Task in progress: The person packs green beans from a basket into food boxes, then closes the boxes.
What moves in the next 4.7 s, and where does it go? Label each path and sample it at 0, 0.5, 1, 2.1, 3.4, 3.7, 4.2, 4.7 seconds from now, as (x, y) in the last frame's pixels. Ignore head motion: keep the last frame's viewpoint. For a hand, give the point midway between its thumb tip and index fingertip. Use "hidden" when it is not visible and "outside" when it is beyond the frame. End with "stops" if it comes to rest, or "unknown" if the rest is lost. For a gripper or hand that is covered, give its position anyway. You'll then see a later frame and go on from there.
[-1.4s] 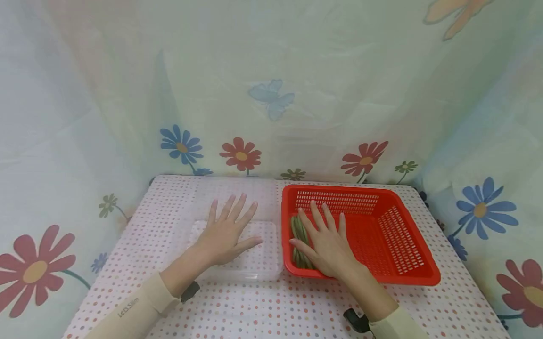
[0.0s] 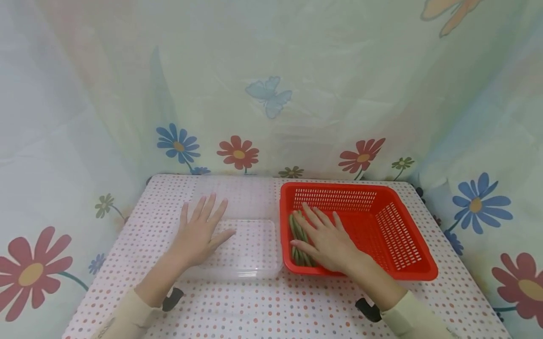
green bean: hidden hidden hidden (297, 241) (291, 217) (276, 214) (244, 228) (225, 238)
left hand: (242, 215) (218, 212) (207, 216) (199, 215) stops
right hand: (305, 229) (313, 226) (314, 227) (311, 241) (302, 220) (287, 217) (255, 231) (236, 241)

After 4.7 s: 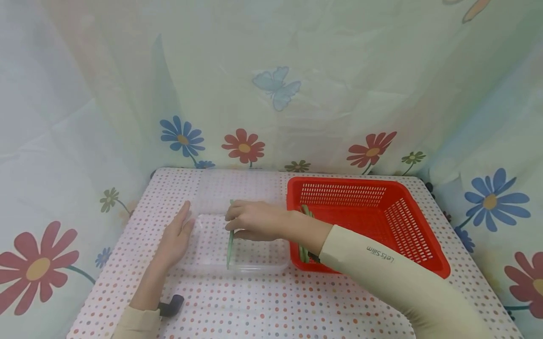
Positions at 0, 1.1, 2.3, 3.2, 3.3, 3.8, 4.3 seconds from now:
green bean: (232, 235) (211, 239) (219, 239) stops
right hand: (243, 237) (223, 235) (215, 232) (246, 216) (250, 216) (267, 211) (286, 209)

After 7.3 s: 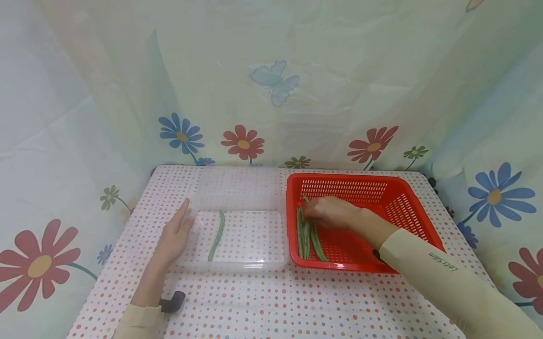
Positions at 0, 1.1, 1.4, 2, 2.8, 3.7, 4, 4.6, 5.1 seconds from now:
green bean: (307, 227) (277, 198) (260, 200) (236, 218) (225, 232) (222, 242) stops
right hand: (317, 224) (288, 204) (272, 207) (247, 221) (238, 232) (232, 231) (230, 229) (243, 220) (259, 215)

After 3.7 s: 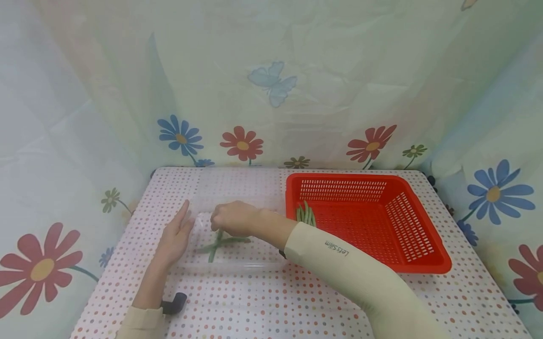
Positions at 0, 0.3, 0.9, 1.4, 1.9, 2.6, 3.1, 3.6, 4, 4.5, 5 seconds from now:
right hand: (232, 232) (230, 230) (243, 221) (259, 216) (281, 208) (300, 209) (312, 215) (319, 224) (320, 228) stops

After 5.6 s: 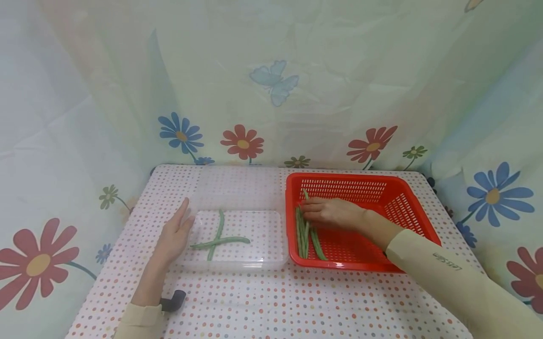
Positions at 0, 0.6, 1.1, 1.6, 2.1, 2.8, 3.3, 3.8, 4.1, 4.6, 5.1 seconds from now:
green bean: (307, 220) (307, 206) (293, 195) (276, 199) (256, 209) (233, 225) (224, 230) (225, 233) (223, 233) (227, 239) (232, 237)
right hand: (319, 224) (320, 209) (306, 200) (287, 204) (267, 214) (246, 231) (241, 236) (240, 237) (239, 238) (234, 238) (231, 234)

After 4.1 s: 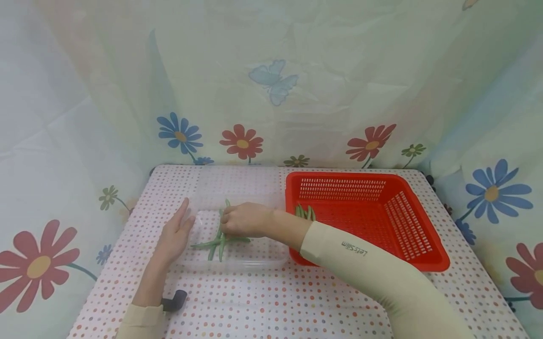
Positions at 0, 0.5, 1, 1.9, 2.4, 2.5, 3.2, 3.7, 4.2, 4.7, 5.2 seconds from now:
right hand: (239, 237) (234, 237) (231, 233) (272, 218) (291, 215) (294, 215) (310, 217) (320, 229) stops

